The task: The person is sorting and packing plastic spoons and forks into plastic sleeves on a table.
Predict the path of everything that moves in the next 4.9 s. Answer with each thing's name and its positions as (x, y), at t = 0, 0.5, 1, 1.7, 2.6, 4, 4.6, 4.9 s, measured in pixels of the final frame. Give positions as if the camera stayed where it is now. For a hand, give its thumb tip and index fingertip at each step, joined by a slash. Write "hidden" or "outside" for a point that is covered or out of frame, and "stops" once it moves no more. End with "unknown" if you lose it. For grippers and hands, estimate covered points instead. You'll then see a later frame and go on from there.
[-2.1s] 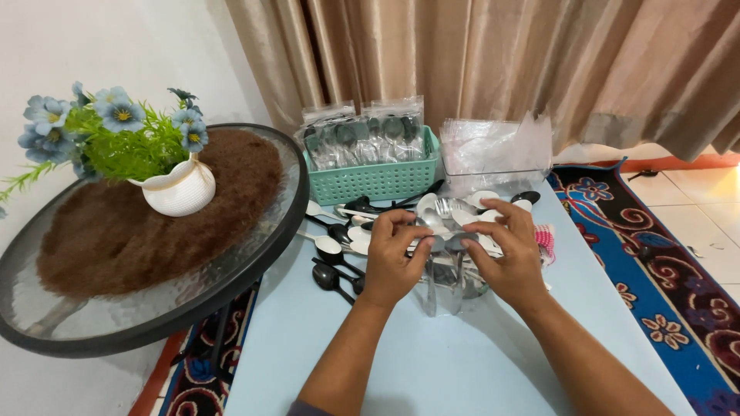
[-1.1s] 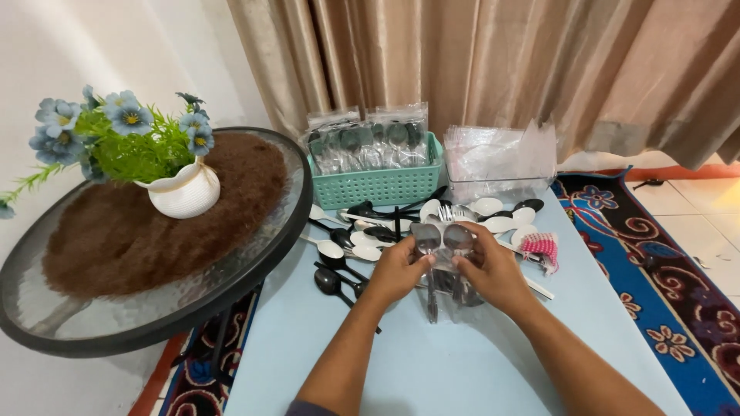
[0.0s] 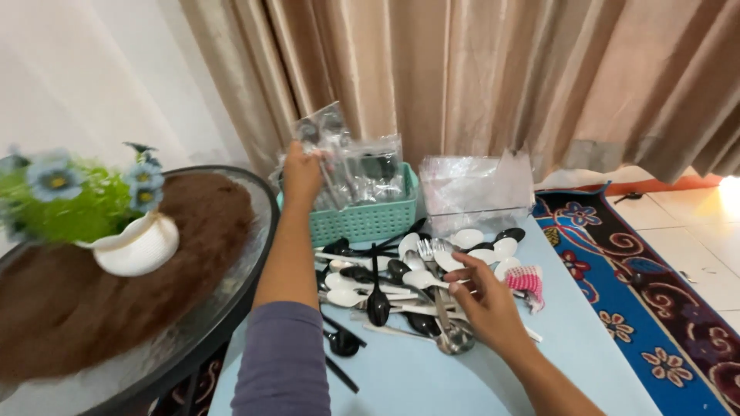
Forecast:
clear plastic sleeve with metal spoons: (328, 156) (333, 171) (338, 179) (336, 180) (332, 185) stops
pink and white cloth: (525, 284) (525, 284) (525, 284) (525, 284) (513, 258) (451, 301) (449, 298) (450, 278)
left hand: (316, 156)/(312, 156) (318, 170)/(319, 168) (324, 184)/(327, 178) (319, 200)/(318, 200) (454, 336)/(450, 310) (320, 241)/(313, 222) (396, 279)/(403, 268) (416, 287)/(410, 279)
right hand: (452, 286)/(453, 255) (454, 288)/(451, 261) (458, 290)/(450, 270) (456, 291)/(446, 275) (519, 270)/(517, 261) (460, 312)/(452, 296) (462, 302)/(454, 293) (458, 290)/(451, 267)

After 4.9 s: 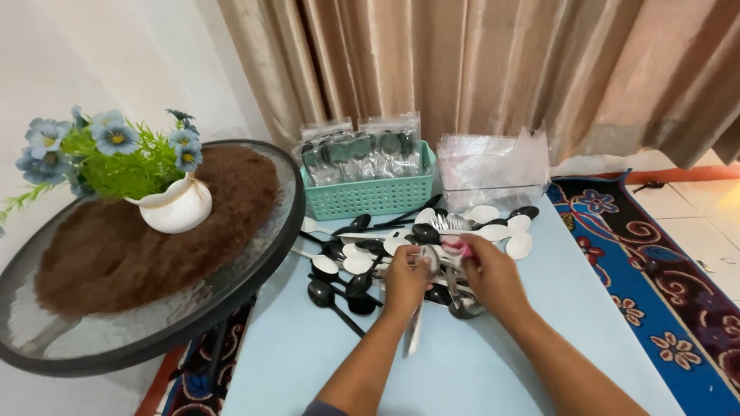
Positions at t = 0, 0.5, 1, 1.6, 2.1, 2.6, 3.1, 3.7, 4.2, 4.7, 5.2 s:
pink and white cloth: (458, 250) (438, 266) (496, 246) (478, 246) (489, 235) (450, 266) (448, 253) (480, 238) (444, 254) (446, 267) (440, 251)
bunch of metal spoons: (422, 289) (446, 289) (399, 263) (407, 266) (401, 264) (421, 264) (449, 283) (445, 279) (445, 282) (448, 293) (445, 286)
left hand: (425, 259)/(420, 252) (449, 284)/(434, 241) (399, 257)/(383, 230) (402, 257)/(396, 242) (396, 255)/(394, 242) (424, 253)/(399, 233) (463, 285)/(467, 265) (454, 277)/(459, 267) (455, 275)/(459, 261) (465, 291)/(468, 277) (462, 284)/(463, 271)
right hand: (465, 261)/(459, 240) (449, 272)/(439, 263) (508, 257)/(497, 241) (491, 252)/(484, 240) (491, 243)/(492, 231) (435, 278)/(442, 258) (467, 257)/(452, 246) (489, 244)/(501, 229) (461, 259)/(449, 255) (456, 267)/(443, 258) (449, 269)/(445, 255)

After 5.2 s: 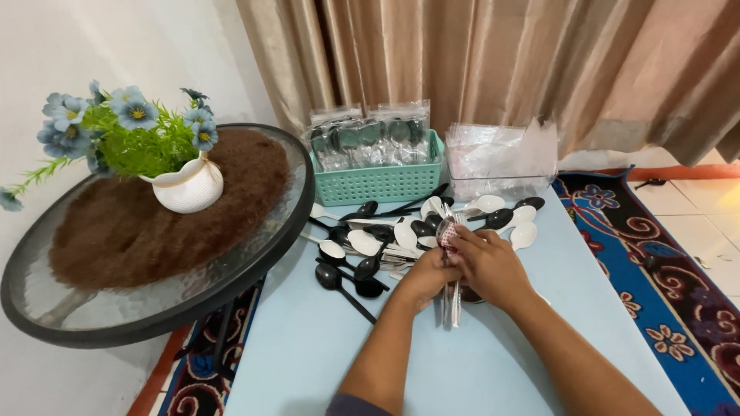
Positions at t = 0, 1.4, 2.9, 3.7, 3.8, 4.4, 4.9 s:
pink and white cloth: (449, 237) (447, 255) (459, 253) (454, 235) (456, 235) (475, 223) (496, 222)
bunch of metal spoons: (451, 272) (425, 236) (433, 246) (449, 268) (449, 268) (456, 258) (471, 248)
left hand: (469, 270)/(470, 258) (435, 241)/(432, 226) (442, 245)/(443, 239) (460, 271)/(470, 244) (458, 271)/(468, 245) (460, 275)/(471, 253) (461, 272)/(458, 229)
right hand: (456, 256)/(453, 242) (444, 273)/(440, 253) (451, 262)/(458, 247) (459, 250)/(457, 237) (458, 250)/(457, 240) (479, 238)/(479, 234) (487, 229)/(488, 217)

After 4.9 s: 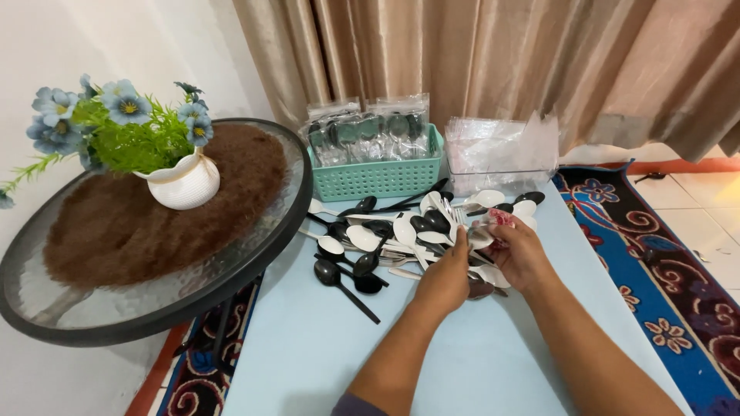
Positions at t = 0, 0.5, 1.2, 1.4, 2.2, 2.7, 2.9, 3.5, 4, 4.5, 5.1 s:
pink and white cloth: (498, 220) (482, 222) (471, 227) (459, 233) (461, 251) (458, 256) (455, 260) (477, 238) (462, 241) (450, 240) (463, 238)
bunch of metal spoons: (473, 246) (459, 265) (463, 271) (462, 273) (444, 237) (443, 241) (439, 236) (423, 247) (446, 276) (448, 273) (452, 267)
left hand: (462, 271)/(460, 227) (470, 257)/(472, 252) (482, 266)/(487, 251) (472, 256)/(478, 239) (454, 233)/(452, 217) (452, 240)/(449, 224) (450, 236)/(445, 219) (426, 234)/(424, 224) (459, 265)/(467, 252) (463, 261)/(467, 247) (466, 261)/(468, 257)
right hand: (489, 226)/(490, 214) (495, 225)/(490, 205) (478, 230)/(474, 213) (469, 240)/(463, 218) (444, 264)/(450, 248) (437, 270)/(445, 257) (432, 273)/(441, 262) (464, 235)/(466, 244) (477, 247)/(461, 226) (468, 248)/(451, 238) (449, 250)/(466, 216)

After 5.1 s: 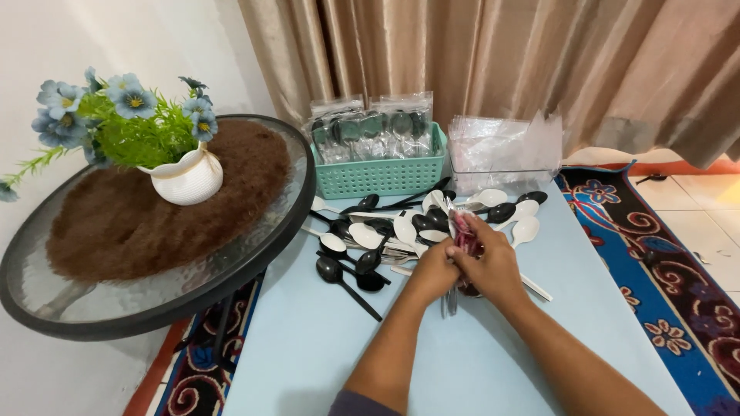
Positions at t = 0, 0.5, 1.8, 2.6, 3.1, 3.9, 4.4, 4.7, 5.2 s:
pink and white cloth: (465, 235) (484, 222) (452, 232) (455, 243) (459, 245) (463, 228) (451, 230) (443, 258) (471, 244)
bunch of metal spoons: (453, 263) (459, 244) (459, 260) (437, 243) (437, 235) (429, 245) (447, 265) (415, 245) (416, 247)
left hand: (468, 257)/(469, 254) (463, 251)/(452, 228) (468, 256)/(466, 237) (440, 232)/(440, 220) (451, 233)/(449, 220) (437, 238)/(432, 234) (460, 248)/(461, 236) (419, 240)/(411, 231) (419, 244)/(410, 234)
right hand: (451, 247)/(467, 212) (478, 233)/(485, 212) (468, 244)/(456, 232) (443, 264)/(453, 245) (446, 263)/(452, 248) (455, 251)/(462, 236) (465, 252)/(461, 239) (457, 271)/(453, 262) (484, 253)/(484, 248)

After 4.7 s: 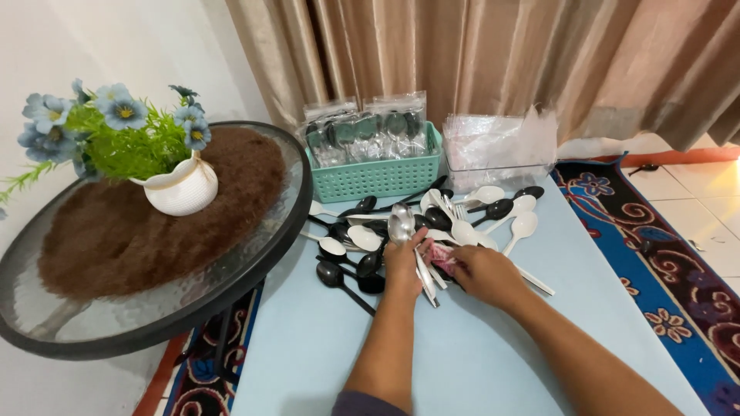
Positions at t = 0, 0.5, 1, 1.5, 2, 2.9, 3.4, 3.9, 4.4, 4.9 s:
pink and white cloth: (441, 257) (468, 242) (448, 230) (448, 236) (447, 236) (448, 231) (458, 227) (488, 220) (450, 242) (442, 240)
bunch of metal spoons: (412, 245) (413, 247) (448, 272) (433, 249) (429, 250) (420, 246) (438, 243) (451, 250) (452, 262) (440, 250)
left hand: (416, 240)/(407, 231) (416, 244)/(407, 234) (463, 256)/(462, 238) (450, 242)/(442, 226) (437, 235)/(436, 224) (436, 235)/(421, 226) (462, 235)/(446, 220) (455, 242)/(459, 228) (458, 259)/(463, 238) (430, 226)/(446, 223)
right hand: (455, 269)/(451, 260) (481, 250)/(481, 244) (467, 242)/(459, 233) (467, 247)/(458, 242) (465, 253)/(453, 226) (466, 250)/(464, 239) (456, 239)/(468, 225) (480, 227)/(489, 219) (463, 251)/(450, 247) (450, 253)/(445, 251)

